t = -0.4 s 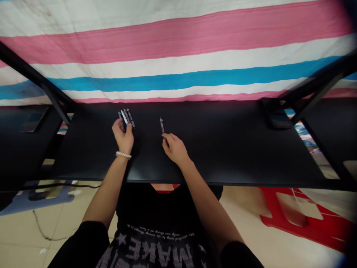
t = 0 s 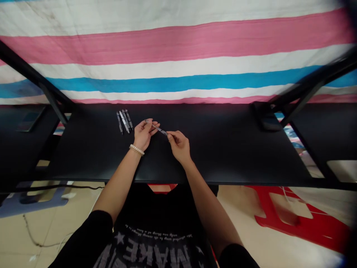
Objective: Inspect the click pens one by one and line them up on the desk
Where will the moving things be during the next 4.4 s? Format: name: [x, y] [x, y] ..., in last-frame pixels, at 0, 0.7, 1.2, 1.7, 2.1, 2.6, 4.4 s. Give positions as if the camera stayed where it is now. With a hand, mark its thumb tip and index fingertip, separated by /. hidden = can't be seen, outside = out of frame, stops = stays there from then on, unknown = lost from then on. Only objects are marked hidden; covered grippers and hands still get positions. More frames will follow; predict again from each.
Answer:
grey click pen: [158, 129] [159, 126] [160, 126] [166, 126] [161, 128] [162, 128] [117, 123]
left hand: [152, 120]/[152, 121] [150, 122]/[151, 122] [149, 122]/[151, 121] [147, 121]/[149, 121] [149, 120]/[151, 121] [151, 120]/[152, 121] [118, 108]/[112, 107]
right hand: [169, 134]/[166, 133] [166, 130]/[165, 125] [166, 128]/[164, 125] [174, 129]/[170, 127] [165, 130]/[164, 127] [167, 129]/[168, 132] [165, 141]/[164, 145]

